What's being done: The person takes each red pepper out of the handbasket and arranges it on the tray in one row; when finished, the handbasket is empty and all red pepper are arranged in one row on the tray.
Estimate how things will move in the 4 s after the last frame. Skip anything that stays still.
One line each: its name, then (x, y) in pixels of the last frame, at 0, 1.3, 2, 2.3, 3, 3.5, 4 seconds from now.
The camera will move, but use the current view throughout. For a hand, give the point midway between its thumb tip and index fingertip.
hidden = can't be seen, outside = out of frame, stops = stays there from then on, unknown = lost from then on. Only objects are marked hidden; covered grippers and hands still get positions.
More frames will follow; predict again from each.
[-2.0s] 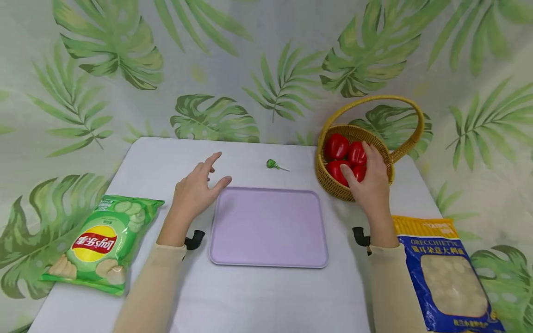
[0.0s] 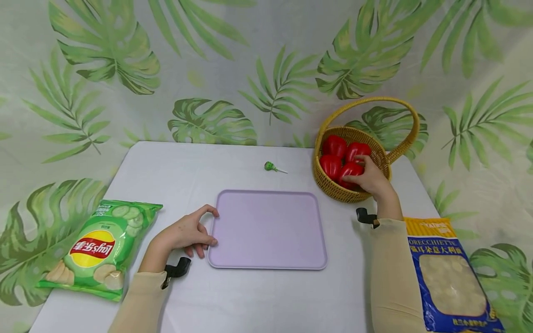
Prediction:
red bell pepper: (351, 175) (351, 174) (355, 169) (357, 165) (329, 163) (291, 173) (254, 190)
right hand: (352, 166) (354, 168) (360, 162) (363, 158) (335, 157) (296, 166) (256, 183)

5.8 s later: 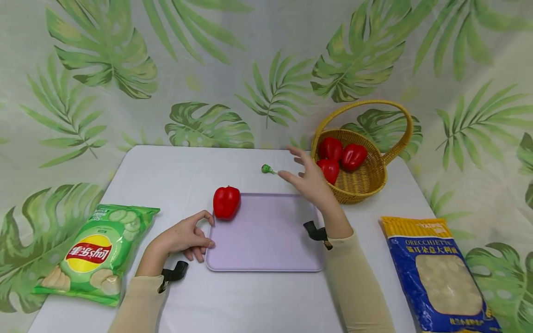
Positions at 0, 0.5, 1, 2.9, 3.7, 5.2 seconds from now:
red bell pepper: (329, 170) (329, 170) (329, 170) (328, 169) (331, 165) (274, 184)
right hand: (286, 161) (331, 151) (334, 156) (330, 164) (335, 159) (279, 177)

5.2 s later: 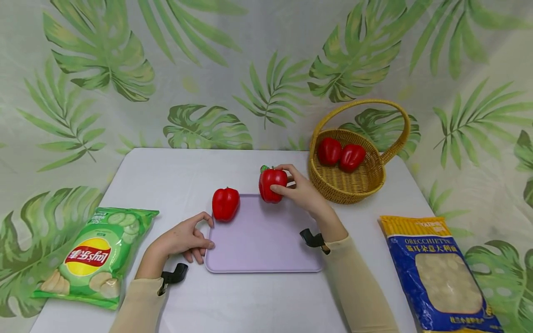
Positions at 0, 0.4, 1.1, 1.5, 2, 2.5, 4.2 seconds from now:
red bell pepper: (272, 185) (255, 199) (250, 203) stops
right hand: (277, 178) (258, 191) (252, 196) (260, 189) (310, 158) (342, 140) (355, 143)

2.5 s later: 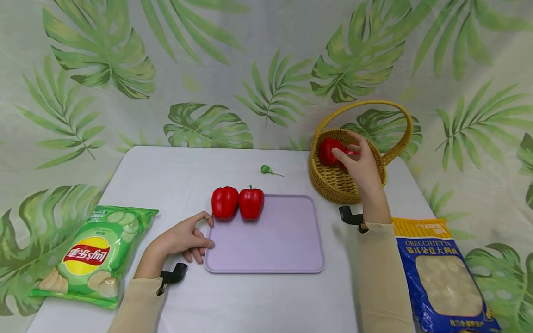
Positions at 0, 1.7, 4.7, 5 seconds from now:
red bell pepper: (352, 157) (353, 158) (316, 161) (296, 177)
right hand: (344, 141) (357, 144) (321, 153) (302, 171)

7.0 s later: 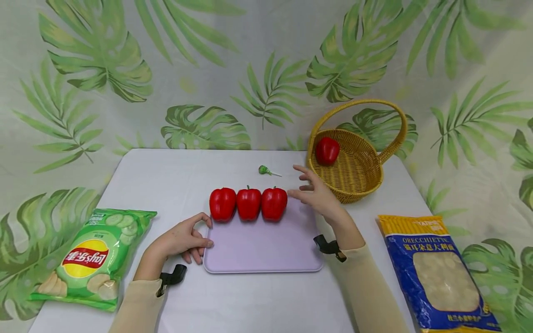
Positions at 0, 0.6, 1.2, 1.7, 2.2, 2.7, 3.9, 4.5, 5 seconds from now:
right hand: (295, 179) (339, 141) (340, 135) (336, 139) (333, 140) (331, 141) (329, 144) (335, 141) unknown

